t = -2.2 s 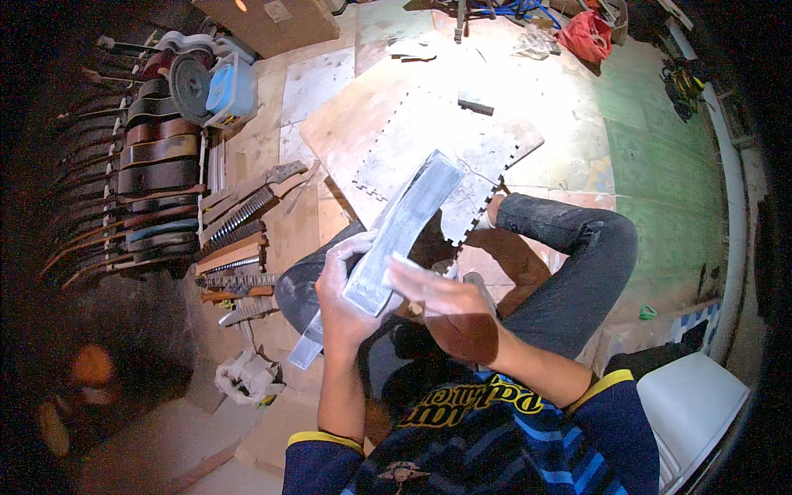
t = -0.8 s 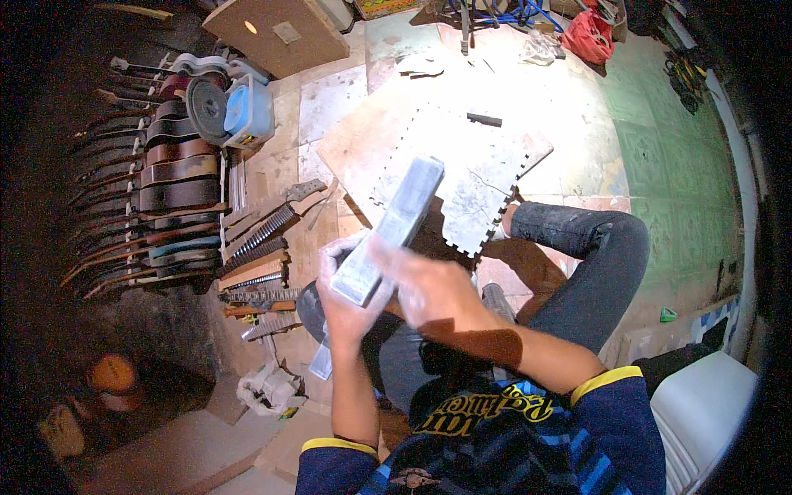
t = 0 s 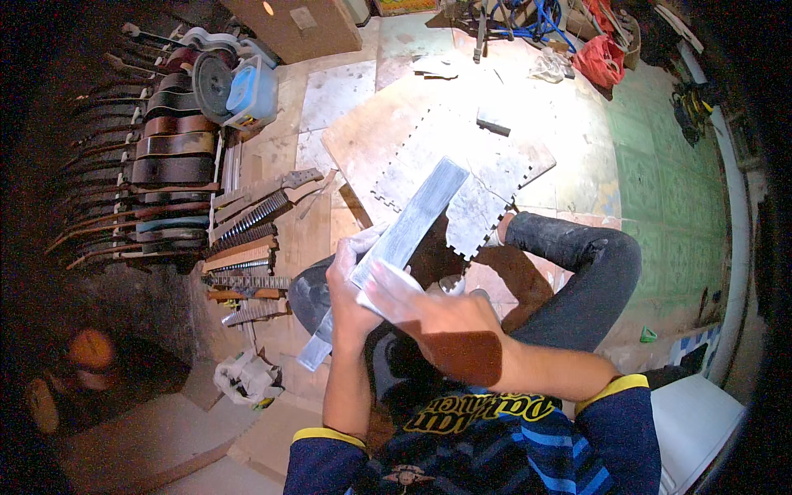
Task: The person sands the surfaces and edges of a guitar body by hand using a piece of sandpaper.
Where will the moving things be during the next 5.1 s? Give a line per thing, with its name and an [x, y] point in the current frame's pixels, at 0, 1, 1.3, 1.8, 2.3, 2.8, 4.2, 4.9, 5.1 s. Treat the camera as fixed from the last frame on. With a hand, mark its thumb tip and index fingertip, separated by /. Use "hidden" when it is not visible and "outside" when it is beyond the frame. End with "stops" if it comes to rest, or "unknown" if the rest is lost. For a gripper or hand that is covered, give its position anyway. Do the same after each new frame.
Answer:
grey guitar body: [403, 238] [415, 243] [414, 237] [416, 237] [418, 237] [423, 242] [397, 275] [407, 270] [410, 267]
folded white sandpaper: [381, 285] [372, 277] [402, 269] [416, 239] [471, 174] [504, 169] [461, 322] [507, 237] [522, 230]
left hand: [403, 266]/[381, 240] [412, 271]/[390, 242] [411, 274]/[384, 241] [412, 277]/[385, 244] [414, 272]/[389, 240] [434, 285]/[410, 252] [453, 319]/[444, 255] [455, 326]/[447, 258] [452, 324]/[452, 268]
right hand: [411, 320]/[381, 283] [405, 323]/[371, 289] [430, 301]/[392, 265] [441, 263]/[405, 239] [494, 196]/[471, 167] [501, 215]/[481, 178] [497, 316]/[455, 311] [530, 275]/[503, 239] [542, 255]/[521, 220]

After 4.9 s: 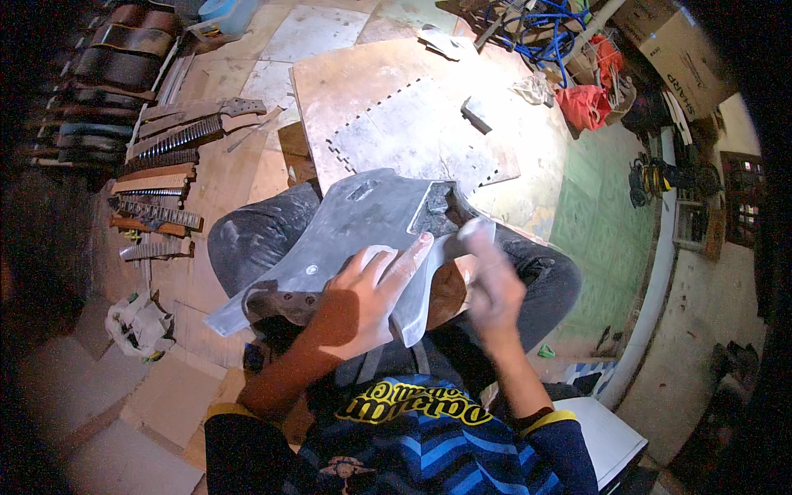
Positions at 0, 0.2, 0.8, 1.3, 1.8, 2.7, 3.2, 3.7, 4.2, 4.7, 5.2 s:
grey guitar body: [363, 241] [366, 238] [368, 233] [375, 236] [389, 229] [393, 216] [377, 192] [377, 188] [393, 204] [390, 211] [387, 209]
folded white sandpaper: [474, 233] [487, 229] [414, 224] [420, 236] [415, 224] [449, 184] [399, 182] [393, 187] [382, 231] [357, 247] [357, 250]
left hand: [403, 315]/[417, 239] [400, 312]/[418, 252] [387, 285]/[392, 212] [382, 292]/[390, 209] [393, 284]/[389, 231] [374, 267]/[379, 211] [364, 234]/[350, 183] [364, 238]/[343, 179] [372, 250]/[351, 209] [376, 262]/[358, 220] [377, 257]/[356, 215]
right hand: [485, 276]/[473, 234] [497, 258]/[492, 219] [426, 281]/[404, 240] [445, 279]/[417, 245] [428, 260]/[417, 225] [438, 228]/[429, 192] [404, 243]/[396, 189] [386, 256]/[372, 200] [389, 293]/[375, 250] [379, 316]/[374, 305] [379, 319]/[372, 298]

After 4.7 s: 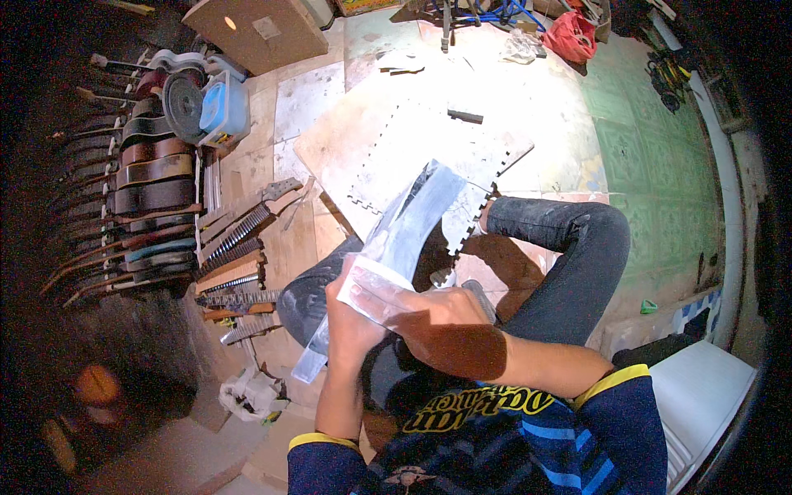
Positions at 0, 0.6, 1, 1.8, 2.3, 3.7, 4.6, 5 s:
grey guitar body: [396, 243] [393, 242] [400, 236] [395, 228] [383, 230] [354, 234] [372, 232] [367, 230]
folded white sandpaper: [368, 283] [370, 285] [373, 299] [383, 257] [500, 155] [465, 255] stops
left hand: [398, 288]/[373, 260] [397, 284]/[371, 256] [381, 282]/[358, 264] [383, 285]/[349, 254] [362, 279]/[333, 245] [276, 281]/[280, 249] [294, 289]/[289, 269] [281, 287]/[284, 266]
right hand: [402, 333]/[396, 325] [407, 335]/[395, 320] [394, 335]/[369, 309] [408, 284]/[370, 249] [481, 180]/[473, 142] [470, 270]/[461, 260] stops

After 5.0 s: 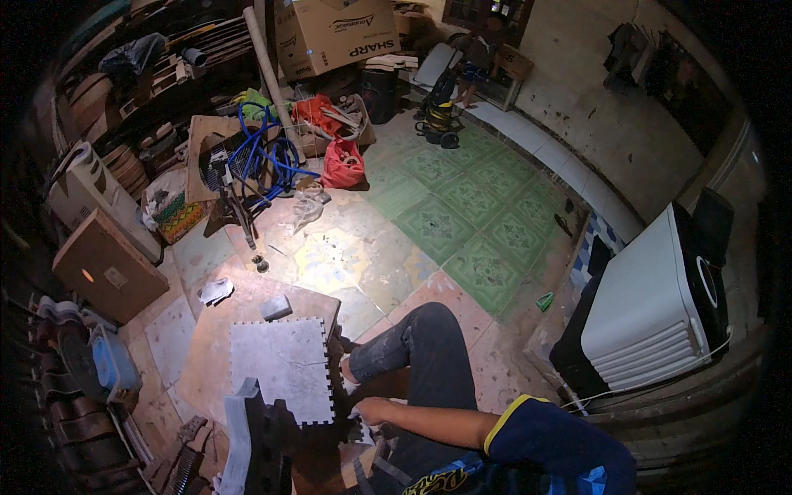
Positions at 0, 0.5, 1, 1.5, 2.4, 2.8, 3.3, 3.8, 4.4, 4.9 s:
grey guitar body: [252, 443] [260, 445] [263, 446] [269, 449] [222, 428] [216, 426] [229, 397] [226, 402] [248, 400] [257, 394]
folded white sandpaper: [354, 413] [363, 415] [296, 469] [269, 431] [291, 352] [274, 360] [289, 346] [286, 344] [297, 336] [307, 308]
left hand: outside/[217, 489] outside/[230, 481] outside/[237, 477] outside/[243, 476] [238, 395]/[196, 380] [265, 381]/[221, 364] [256, 403]/[209, 389] [163, 430]/[144, 424] [162, 464]/[159, 437] [191, 458]/[194, 432]
right hand: [367, 418]/[358, 417] [374, 422]/[366, 419] [331, 475]/[295, 476] [302, 448]/[256, 442] [322, 365]/[295, 352] [299, 378]/[270, 355] [315, 365]/[283, 340] [307, 360]/[278, 338] [310, 357]/[288, 334] [306, 345]/[291, 318]

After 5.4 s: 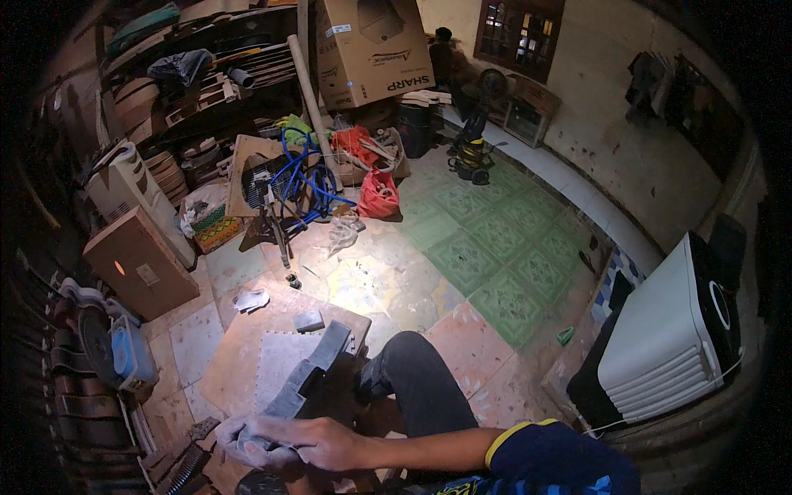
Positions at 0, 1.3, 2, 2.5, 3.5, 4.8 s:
grey guitar body: [309, 386] [301, 388] [289, 394] [288, 394] [283, 393] [284, 378]
folded white sandpaper: [262, 428] [299, 407] [295, 396] [300, 398] [339, 327] [324, 333]
left hand: [252, 448]/[247, 433] [270, 451]/[259, 435] [265, 446]/[256, 431] [259, 444]/[252, 430] [249, 432]/[245, 418] [223, 413]/[225, 399]
right hand: [303, 444]/[258, 421] [343, 432]/[304, 402] [333, 424]/[291, 389] [339, 427]/[292, 392] [368, 357]/[333, 337] [342, 358]/[314, 333]

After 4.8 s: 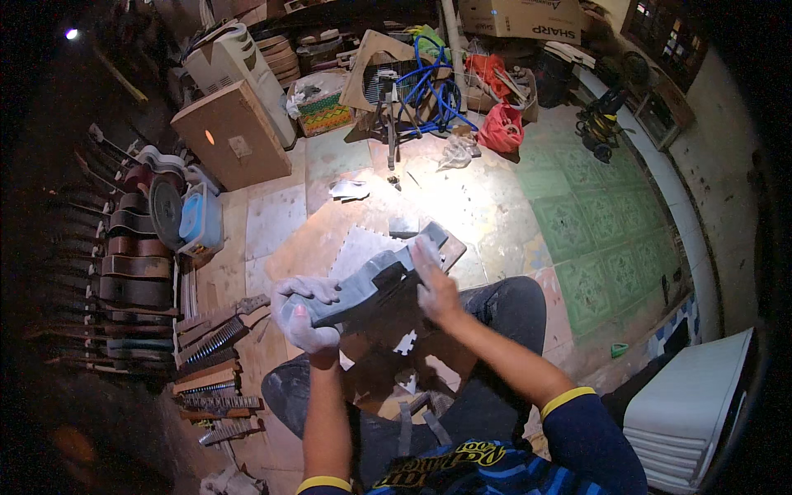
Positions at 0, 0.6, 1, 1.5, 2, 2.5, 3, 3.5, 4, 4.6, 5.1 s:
grey guitar body: [375, 285] [358, 272] [361, 268] [362, 267] [352, 270] [347, 267] [314, 267] [324, 267] [329, 271] [333, 269] [337, 272]
folded white sandpaper: [423, 249] [389, 216] [414, 251] [445, 263] [426, 267] [434, 296] [420, 304] [346, 317] [318, 282] [288, 274] [309, 270]
grey foam puzzle mat: [369, 257] [369, 257] [369, 257] [407, 303] [396, 312] [386, 291] stops
left hand: [292, 306]/[298, 289] [242, 262]/[250, 253] [242, 255]/[252, 248] [234, 258]/[247, 248] [218, 266]/[231, 254] [225, 241]/[238, 238] [190, 257]/[203, 260] [211, 273]/[225, 260] [225, 285]/[243, 270] [236, 285]/[256, 267] [252, 294]/[261, 264]
right hand: [430, 280]/[413, 245] [409, 256]/[394, 220] [426, 269]/[420, 247] [438, 263]/[433, 260] [412, 282]/[405, 280] [441, 301]/[433, 298] [426, 310]/[418, 306] [346, 332]/[348, 304] [310, 318]/[318, 273] [293, 320]/[281, 267] [296, 323]/[291, 274]

